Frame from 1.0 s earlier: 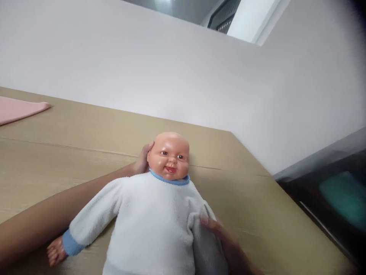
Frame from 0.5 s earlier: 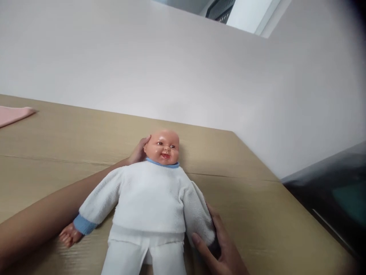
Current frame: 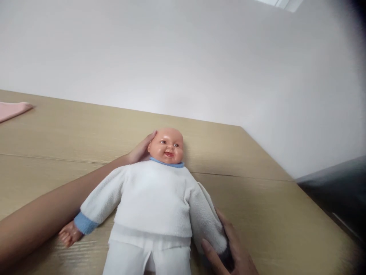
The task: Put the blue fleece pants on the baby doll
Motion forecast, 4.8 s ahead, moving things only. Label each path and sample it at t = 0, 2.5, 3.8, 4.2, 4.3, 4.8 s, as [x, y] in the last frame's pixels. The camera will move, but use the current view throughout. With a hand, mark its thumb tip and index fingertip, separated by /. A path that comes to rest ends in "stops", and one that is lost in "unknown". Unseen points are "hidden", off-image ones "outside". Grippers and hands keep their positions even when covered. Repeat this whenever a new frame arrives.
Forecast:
baby doll in white outfit: [152, 218] [142, 221] stops
left hand: [157, 130]/[174, 141] [155, 125]/[151, 132] outside outside outside unknown
right hand: [203, 233]/[206, 206] [201, 240]/[215, 202] outside unknown

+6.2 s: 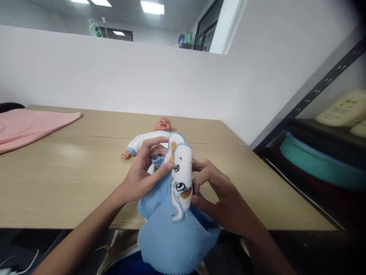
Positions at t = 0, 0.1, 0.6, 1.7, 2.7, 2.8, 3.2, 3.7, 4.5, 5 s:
blue fleece overall pants: [174, 212] [176, 213] [178, 215] [185, 199] [169, 190] [166, 187] [170, 189] [168, 186] [169, 192] [159, 200]
left hand: [172, 165]/[169, 141] [172, 165]/[170, 143] [176, 168]/[174, 155] [168, 181]/[166, 169] [166, 178]/[147, 173] [168, 173]/[158, 171] [166, 196]/[164, 180] [162, 181]/[165, 183] [164, 190]/[155, 188] [147, 197]/[143, 190]
right hand: [186, 199]/[195, 197] [193, 184]/[202, 189] [184, 199]/[183, 173] [199, 175]/[198, 172] [169, 177]/[161, 161] [166, 195]/[155, 172] [167, 188]/[160, 180] [170, 197]/[156, 187] [167, 188]/[164, 182] [159, 195]/[168, 192]

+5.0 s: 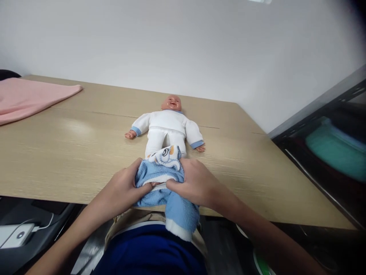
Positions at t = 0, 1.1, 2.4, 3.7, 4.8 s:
blue fleece overall pants: [167, 185] [161, 186] [168, 168] [185, 172] [184, 164]
left hand: [154, 181]/[149, 173] [149, 179]/[148, 163] [151, 148]/[145, 152] [183, 165]/[180, 164] [176, 170]/[182, 164]
right hand: [167, 180]/[177, 178] [164, 182]/[166, 169] [183, 162]/[177, 156] [205, 190]/[199, 182] [205, 180]/[185, 163]

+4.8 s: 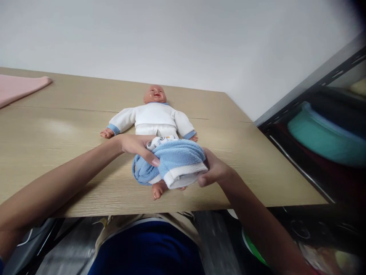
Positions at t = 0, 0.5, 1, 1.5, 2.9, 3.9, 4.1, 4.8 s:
blue fleece overall pants: [170, 162] [173, 167] [176, 180] [174, 178] [166, 166] [161, 161] [160, 159] [158, 148]
left hand: [161, 170]/[170, 161] [177, 184]/[173, 174] [167, 176]/[170, 165] [168, 175]/[170, 162] unknown
right hand: [191, 179]/[172, 160] [189, 168]/[188, 161] [177, 189]/[185, 178] [184, 185]/[190, 174] [184, 178]/[180, 167] [178, 135]/[178, 138] [177, 135]/[175, 135] [173, 126]/[176, 128]

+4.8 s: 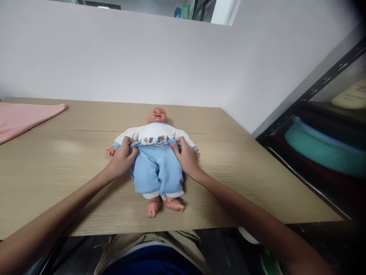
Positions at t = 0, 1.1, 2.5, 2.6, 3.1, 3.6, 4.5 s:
baby doll in white outfit: [156, 141] [156, 144] [156, 144] [156, 144] [161, 147] [160, 144] [155, 148]
left hand: [139, 148]/[135, 147] [137, 140]/[136, 144] [138, 133]/[137, 136] [138, 133]/[135, 135] [137, 134]/[135, 139] [131, 142]/[130, 139] [132, 129]/[130, 135]
right hand: [171, 143]/[174, 144] [172, 144]/[173, 147] [175, 135]/[183, 128] [163, 122]/[167, 118] [131, 140]/[125, 139] [142, 127]/[132, 123] [143, 131]/[147, 130]

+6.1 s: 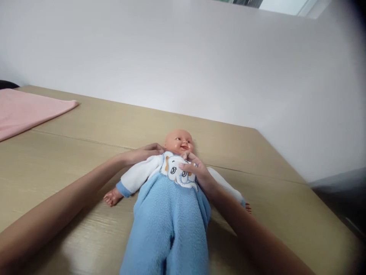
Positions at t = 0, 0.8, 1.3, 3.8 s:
baby doll in white outfit: [174, 183] [175, 185] [172, 192] [175, 191]
blue fleece overall pants: [170, 218] [172, 223] [170, 230] [177, 234]
left hand: [167, 150]/[161, 155] [177, 162]/[177, 157] [213, 175]/[208, 175] [192, 164]/[198, 162]
right hand: [177, 167]/[184, 161] [214, 201]/[215, 176] [230, 192]/[242, 179] [201, 177]/[198, 167]

